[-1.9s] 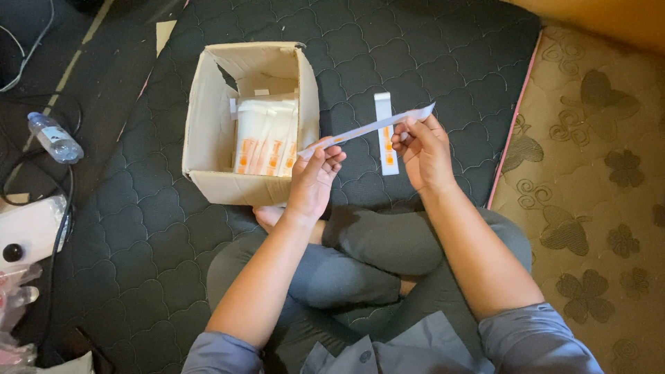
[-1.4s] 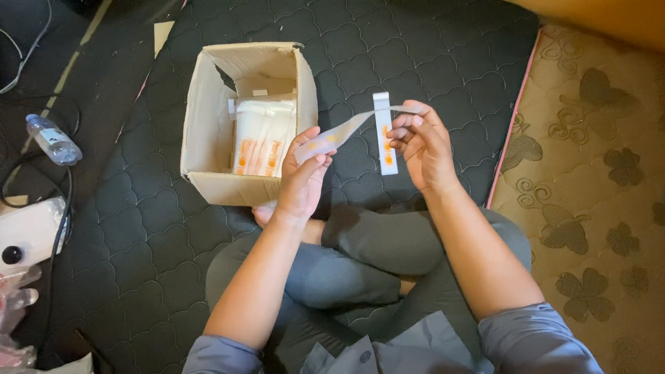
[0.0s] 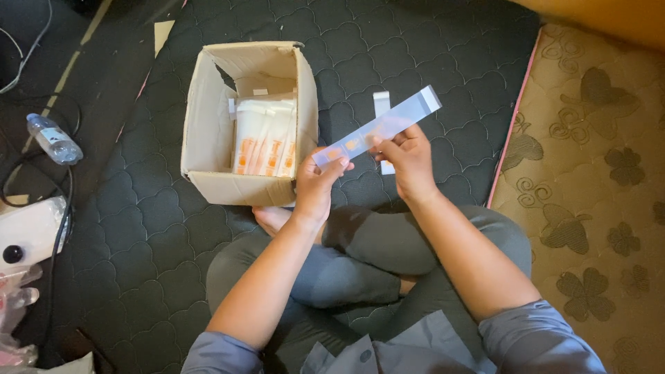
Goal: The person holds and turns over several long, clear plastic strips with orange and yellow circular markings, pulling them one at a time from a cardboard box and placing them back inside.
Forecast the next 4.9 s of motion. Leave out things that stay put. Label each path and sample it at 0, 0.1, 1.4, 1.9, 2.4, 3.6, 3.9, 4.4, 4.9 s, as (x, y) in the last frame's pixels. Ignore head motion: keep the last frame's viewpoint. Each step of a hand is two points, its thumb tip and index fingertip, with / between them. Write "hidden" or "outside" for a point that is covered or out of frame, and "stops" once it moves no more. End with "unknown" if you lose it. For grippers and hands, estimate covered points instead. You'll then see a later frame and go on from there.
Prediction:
clear plastic strip with orange markings: (377, 129) (376, 129) (321, 141) (319, 139) (334, 139) (372, 136) (378, 134) (359, 134) (345, 140)
left hand: (348, 161)/(339, 152) (346, 161)/(337, 150) (336, 153)/(333, 148) (340, 153)/(335, 146) (345, 159)/(348, 142) (369, 186)/(362, 187) (355, 175)/(353, 172) (343, 163)/(340, 157) (339, 160)/(337, 156)
right hand: (375, 140)/(383, 125) (381, 135)/(389, 122) (371, 146)/(376, 141) (363, 150)/(366, 143) (354, 162)/(354, 150) (383, 131)/(385, 130) (399, 121)/(401, 121) (388, 130)/(392, 129) (385, 131)/(389, 128)

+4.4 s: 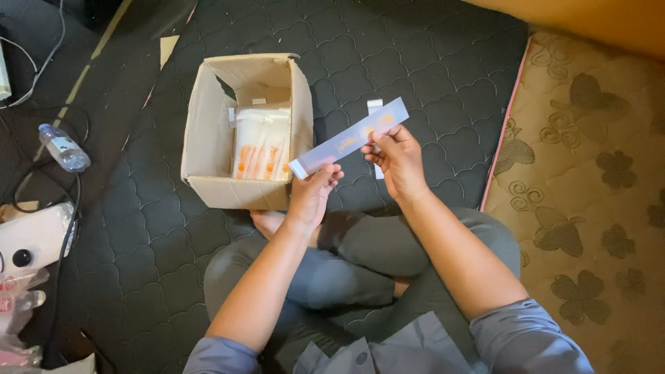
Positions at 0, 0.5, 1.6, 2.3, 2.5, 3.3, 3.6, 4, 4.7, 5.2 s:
clear plastic strip with orange markings: (349, 139) (336, 146) (321, 152) (330, 146) (331, 145) (332, 142) (331, 148) (329, 157) (329, 150) (373, 116)
left hand: (334, 167)/(332, 161) (330, 165)/(329, 160) (321, 156)/(319, 152) (311, 152)/(316, 155) (311, 152)/(316, 156) (306, 153)/(310, 154) (295, 157)/(297, 144) (299, 155)/(293, 146) (297, 144)/(288, 140) (357, 73)/(356, 65)
right hand: (377, 135)/(380, 135) (374, 137)/(378, 134) (371, 142)/(372, 137) (385, 130)/(388, 124) (386, 129)/(388, 122) (389, 128)/(390, 124) (393, 131)/(391, 133) (377, 154)/(381, 115) (376, 165)/(375, 152) (387, 173)/(390, 173)

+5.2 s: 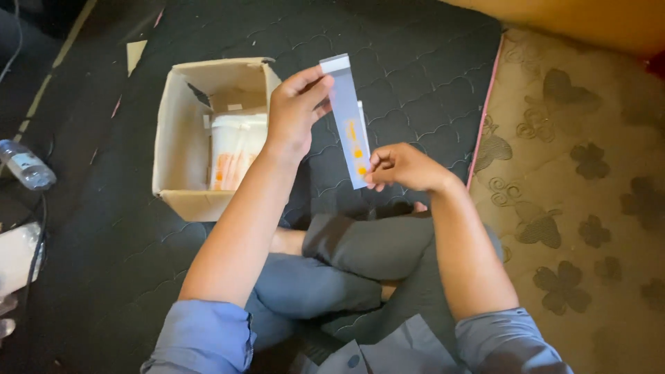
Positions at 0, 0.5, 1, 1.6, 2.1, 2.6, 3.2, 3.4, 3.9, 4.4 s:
clear plastic strip with orange markings: (349, 122) (358, 130) (356, 138) (360, 138) (359, 138) (356, 145) stops
left hand: (330, 79)/(329, 70) (350, 93)/(344, 91) (350, 107)/(346, 104) (353, 111)/(348, 107) (347, 111)/(341, 107) (289, 116)/(283, 106) (201, 139)/(198, 132) (229, 160)/(225, 157) (241, 169)/(237, 165) (235, 165)/(238, 164)
right hand: (367, 179)/(370, 178) (371, 170)/(370, 169) (366, 171)/(366, 170) (370, 169)/(371, 172) (371, 158)/(384, 163) (346, 137)/(344, 136) (210, 104)/(208, 99) (211, 117)/(213, 115) (238, 137)/(240, 128) (236, 142)/(240, 133)

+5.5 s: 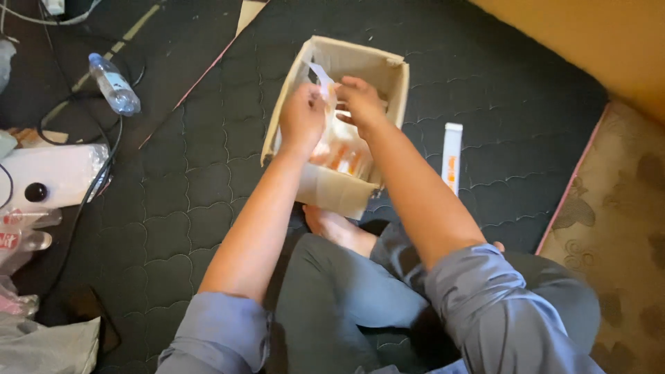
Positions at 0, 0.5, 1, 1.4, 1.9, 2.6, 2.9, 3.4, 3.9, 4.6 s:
clear plastic strip with orange markings: (328, 96) (446, 115) (452, 162) (458, 162) (482, 150) (486, 153) (475, 159) (457, 159) (443, 164) (411, 164)
left hand: (318, 99)/(319, 95) (438, 153)/(432, 143) (444, 186)/(440, 177) (449, 184)/(444, 175) (458, 204)/(452, 204) (450, 195)/(442, 190) (441, 183)/(435, 180) (431, 173)/(428, 169) (433, 175)/(428, 168) (434, 173)/(428, 163)
right hand: (336, 90)/(345, 82) (460, 129)/(464, 110) (458, 174)/(461, 164) (463, 169)/(464, 162) (486, 159)/(487, 156) (492, 157)/(496, 156) (485, 162)/(487, 160) (473, 167)/(476, 166) (464, 169)/(466, 167) (459, 174)/(463, 168)

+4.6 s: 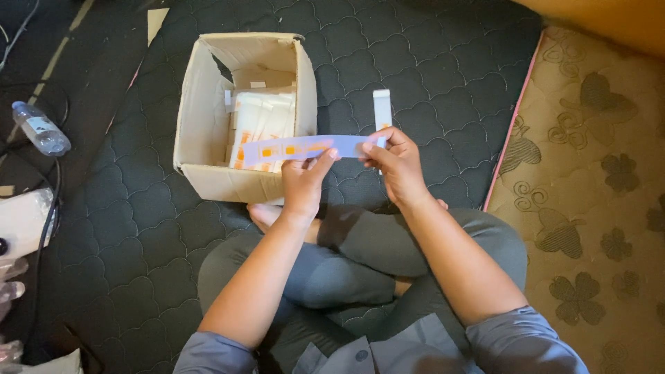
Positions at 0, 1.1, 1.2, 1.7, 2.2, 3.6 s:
clear plastic strip with orange markings: (315, 146) (357, 126) (361, 131) (369, 122) (380, 114) (377, 123)
left hand: (337, 151)/(331, 141) (362, 168)/(358, 155) (359, 168)/(358, 161) (361, 171)/(361, 168) (368, 171)/(364, 167) (338, 154)/(335, 151)
right hand: (365, 146)/(369, 139) (363, 144)/(366, 138) (367, 143)/(370, 135) (374, 139)/(378, 133) (380, 133)/(383, 128) (401, 122)/(403, 120)

